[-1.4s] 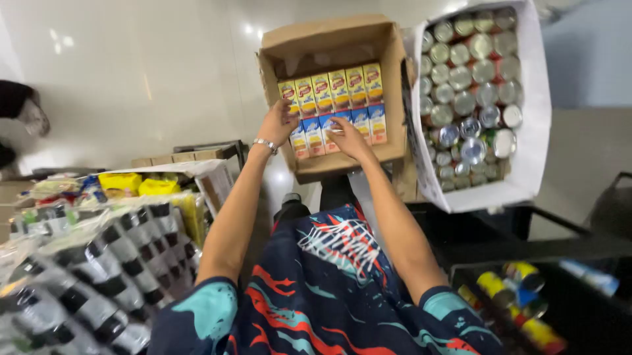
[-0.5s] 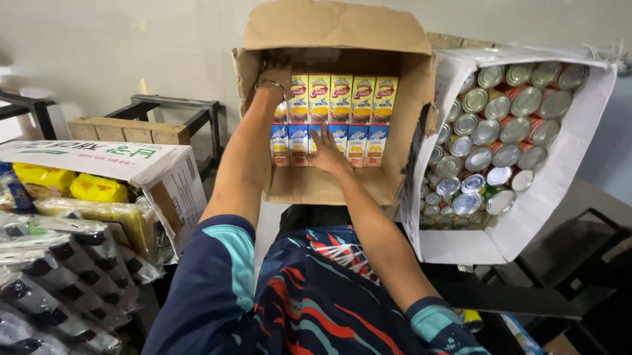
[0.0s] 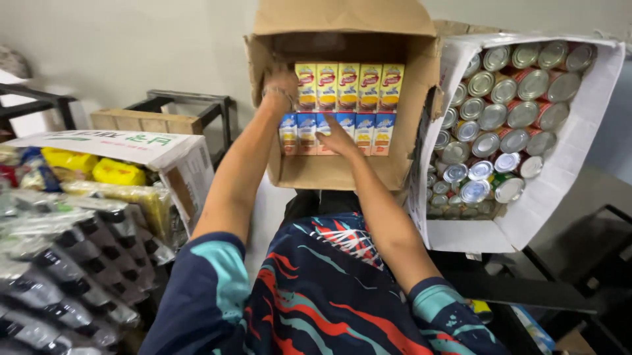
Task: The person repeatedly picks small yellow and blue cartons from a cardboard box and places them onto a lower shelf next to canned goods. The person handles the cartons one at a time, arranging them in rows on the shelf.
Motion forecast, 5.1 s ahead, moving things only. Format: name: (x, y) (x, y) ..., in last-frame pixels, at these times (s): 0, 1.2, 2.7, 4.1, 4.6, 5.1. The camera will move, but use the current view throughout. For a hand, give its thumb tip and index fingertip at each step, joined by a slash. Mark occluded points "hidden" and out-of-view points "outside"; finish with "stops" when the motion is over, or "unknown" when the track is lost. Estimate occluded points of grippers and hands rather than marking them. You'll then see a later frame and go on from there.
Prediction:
yellow cream carton: (287, 91) (335, 141) (345, 335) (400, 351) (420, 346) (419, 312)
yellow cream carton: (306, 87) (311, 94) (377, 339) (425, 333) hidden hidden
left hand: (291, 84)/(291, 80) (312, 83)/(315, 60) (378, 345)/(395, 335) (423, 335)/(429, 335) (427, 303)/(426, 297) (422, 291)/(423, 285)
right hand: (314, 134)/(325, 113) (324, 129)/(350, 125) (354, 347)/(362, 344) outside outside (414, 320)/(428, 324)

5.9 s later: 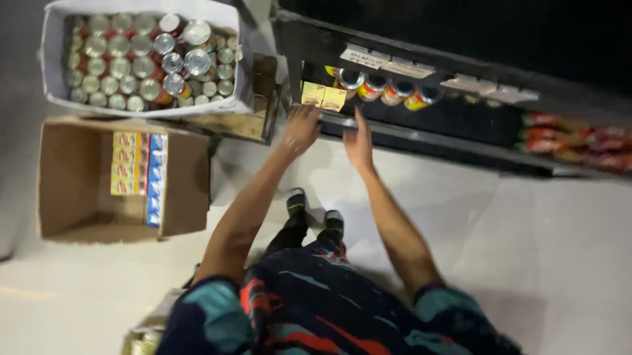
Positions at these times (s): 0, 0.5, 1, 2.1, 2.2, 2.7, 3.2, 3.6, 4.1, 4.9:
yellow cream carton: (125, 186) (125, 186) (125, 186) (119, 198) (129, 197) (110, 203) (88, 212) (185, 194) (332, 153) (337, 115)
left hand: (315, 126)/(318, 108) (177, 243)/(167, 237) (22, 314)/(44, 304) (108, 242)/(103, 237) (108, 238)/(107, 234) (119, 231)/(120, 226) (101, 235)/(75, 235) (183, 203)/(173, 184) (313, 160)/(314, 135) (314, 141)/(320, 109)
right hand: (347, 134)/(357, 111) (252, 203)/(249, 191) (46, 264)/(66, 260) (97, 205)/(82, 204) (109, 202)/(95, 199) (88, 208)/(78, 206) (79, 216)/(64, 205) (172, 211)/(166, 187) (338, 166)/(344, 144) (336, 120)/(341, 105)

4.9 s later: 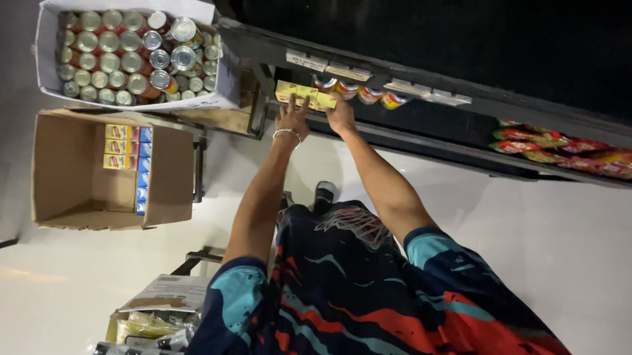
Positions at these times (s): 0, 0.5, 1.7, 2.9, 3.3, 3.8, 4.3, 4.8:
yellow cream carton: (326, 101) (326, 94) (320, 115) stops
yellow cream carton: (120, 162) (120, 162) (120, 162) (117, 173) (122, 170) (110, 178) (132, 193) (243, 195)
left hand: (302, 124)/(308, 94) (307, 122)/(311, 94) (202, 187)/(192, 174) (96, 215)/(97, 212) (119, 209)/(121, 206) (132, 209)/(133, 206) (139, 201)/(124, 182) (238, 203)/(235, 184)
right hand: (325, 106)/(330, 92) (324, 108)/(338, 75) (210, 183)/(205, 163) (108, 173)/(99, 171) (106, 171)/(105, 171) (98, 177)/(97, 174) (117, 206)/(104, 190) (236, 210)/(244, 188)

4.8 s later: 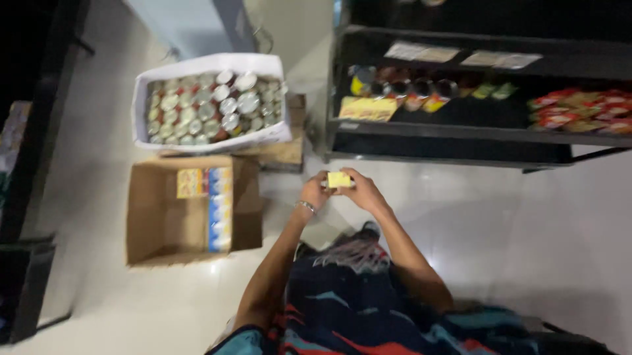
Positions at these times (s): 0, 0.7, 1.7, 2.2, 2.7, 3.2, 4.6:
yellow cream carton: (339, 180) (427, 115) (404, 106) stops
left hand: (334, 189)/(328, 173) (398, 131)/(392, 102) (373, 105)/(377, 97) (368, 108)/(373, 98) (368, 131)/(356, 110) (259, 207)/(255, 207) (189, 212)/(188, 213)
right hand: (340, 190)/(343, 170) (424, 123)/(433, 107) (402, 111)/(407, 96) (401, 112)/(404, 97) (410, 126)/(420, 102) (309, 197)/(310, 194) (184, 189)/(173, 189)

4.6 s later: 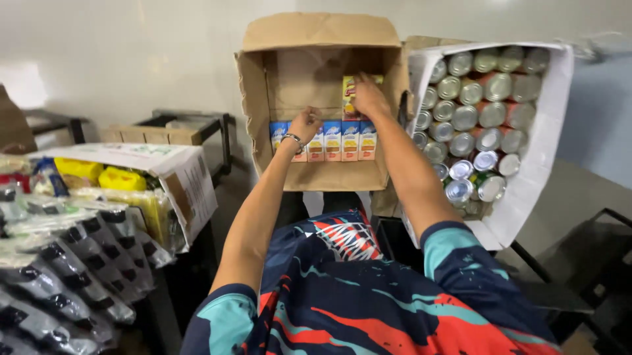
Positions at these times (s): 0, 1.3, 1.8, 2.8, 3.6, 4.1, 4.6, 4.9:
yellow cream carton: (352, 97) (353, 160) (370, 283) outside (393, 348) (399, 347) stops
left hand: (320, 121)/(319, 114) (340, 166)/(348, 144) (357, 278)/(374, 269) outside (385, 344)/(399, 347) (389, 348)/(403, 351) (388, 353)/outside (384, 351)/outside
right hand: (353, 100)/(356, 78) (349, 172)/(359, 156) (360, 312)/(383, 309) outside (389, 349)/(402, 354) (389, 343)/(410, 353) (395, 347)/(408, 350) (394, 345)/(405, 344)

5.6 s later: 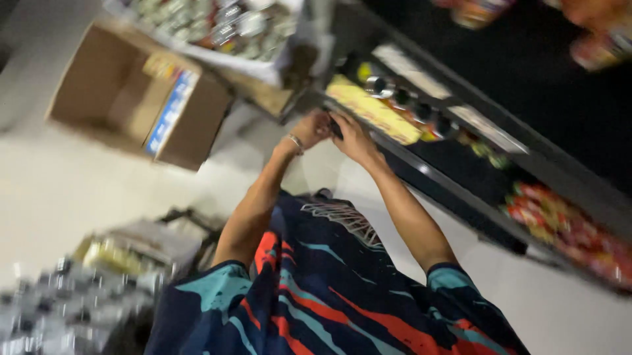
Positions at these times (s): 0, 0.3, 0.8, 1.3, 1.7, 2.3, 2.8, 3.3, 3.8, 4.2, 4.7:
yellow cream carton: (162, 67) (162, 67) (162, 67) (151, 73) (141, 78) (126, 86) outside outside outside outside outside
left hand: (330, 133)/(329, 123) (203, 118)/(196, 116) (124, 140)/(108, 134) (152, 93)/(137, 97) (182, 65)/(168, 69) (146, 92)/(138, 93) (0, 172)/outside outside outside outside outside
right hand: (331, 138)/(333, 113) (228, 130)/(212, 107) (126, 118)/(111, 104) (141, 77)/(135, 67) (163, 71)/(160, 72) (117, 90)/(104, 87) outside outside outside (3, 291)/outside outside

